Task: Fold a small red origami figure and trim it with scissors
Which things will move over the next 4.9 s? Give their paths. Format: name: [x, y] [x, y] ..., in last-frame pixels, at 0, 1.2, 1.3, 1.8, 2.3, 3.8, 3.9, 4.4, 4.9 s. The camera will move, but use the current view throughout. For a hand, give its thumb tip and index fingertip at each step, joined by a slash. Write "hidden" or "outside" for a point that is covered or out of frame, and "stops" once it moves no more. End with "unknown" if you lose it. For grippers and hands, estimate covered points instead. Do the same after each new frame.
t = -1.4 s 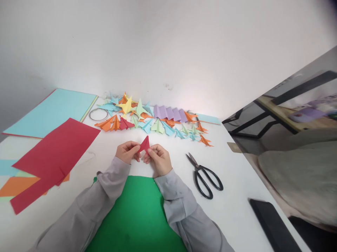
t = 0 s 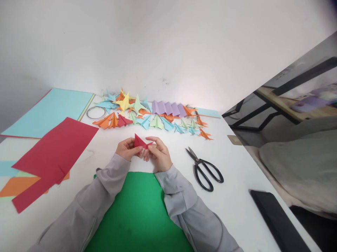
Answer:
right hand: [147, 146]/[146, 139] [144, 145]/[145, 146] [144, 145]/[147, 146] [143, 148]/[145, 147] [143, 147]/[146, 147] [151, 141]/[147, 144] [148, 144]/[146, 143] [141, 150]/[146, 152] [148, 145]/[147, 146]

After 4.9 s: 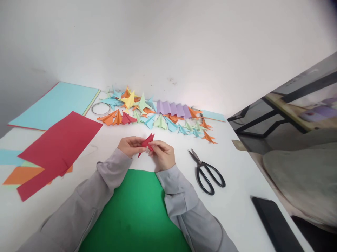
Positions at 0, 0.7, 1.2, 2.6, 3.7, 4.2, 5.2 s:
small red origami figure: [148, 142] [149, 145] [151, 147] [150, 149] stops
left hand: [148, 149]/[146, 141] [150, 153]/[147, 144] [150, 145]/[149, 143] [149, 151]/[148, 144] [148, 151]/[148, 149] [147, 154]/[150, 153] [149, 152]/[148, 150]

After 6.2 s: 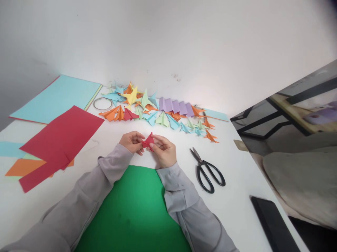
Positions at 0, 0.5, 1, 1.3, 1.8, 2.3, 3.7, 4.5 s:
left hand: [151, 144]/[144, 140] [151, 144]/[146, 141] [148, 139]/[147, 141] [150, 144]/[147, 141] [151, 143]/[147, 143] [151, 144]/[146, 144] [154, 150]/[148, 146] [151, 142]/[149, 139]
right hand: [149, 144]/[151, 136] [146, 144]/[147, 145] [148, 144]/[150, 145] [150, 141]/[149, 145] [146, 146]/[148, 148] [145, 146]/[146, 149] [148, 145]/[149, 149] [152, 141]/[150, 144]

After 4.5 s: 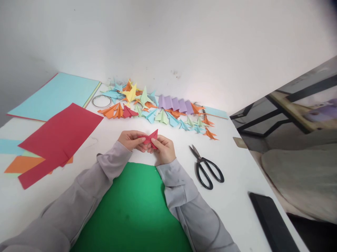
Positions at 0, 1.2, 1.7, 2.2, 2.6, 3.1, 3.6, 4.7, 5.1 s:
left hand: [150, 139]/[148, 136] [152, 145]/[147, 142] [151, 142]/[147, 141] [151, 144]/[147, 137] [152, 145]/[148, 139] [150, 137]/[147, 139] [148, 135]/[148, 138] [152, 144]/[146, 140] [152, 144]/[147, 140]

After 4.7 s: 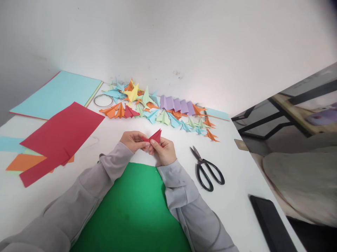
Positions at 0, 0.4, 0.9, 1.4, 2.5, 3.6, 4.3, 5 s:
small red origami figure: [155, 137] [155, 138] [151, 131] [152, 134] [153, 136] stops
left hand: [153, 144]/[147, 140] [153, 145]/[148, 140] [148, 138]/[144, 133] [150, 137]/[148, 138] [155, 142]/[151, 144] [151, 135]/[146, 136] [152, 140]/[146, 125] [148, 134]/[145, 129]
right hand: [150, 140]/[150, 146] [151, 140]/[151, 147] [160, 134]/[154, 144] [157, 134]/[154, 150] [152, 138]/[152, 151] [155, 136]/[153, 137] [149, 138]/[152, 136] [152, 137]/[152, 140]

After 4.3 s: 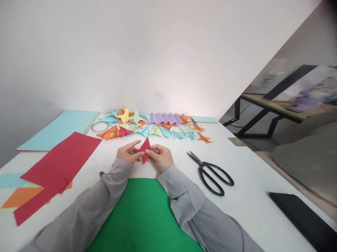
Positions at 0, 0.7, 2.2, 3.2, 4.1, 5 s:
small red origami figure: [145, 150] [146, 150] [146, 151] [148, 145] [144, 146] [139, 144]
left hand: [146, 152]/[140, 140] [142, 146]/[140, 143] [144, 148]/[140, 143] [145, 148]/[140, 143] [137, 142]/[136, 143] [141, 145]/[135, 148]
right hand: [144, 151]/[147, 149] [145, 148]/[147, 153] [148, 147]/[148, 152] [145, 148]/[151, 155] [145, 149]/[149, 153] [139, 155]/[142, 160]

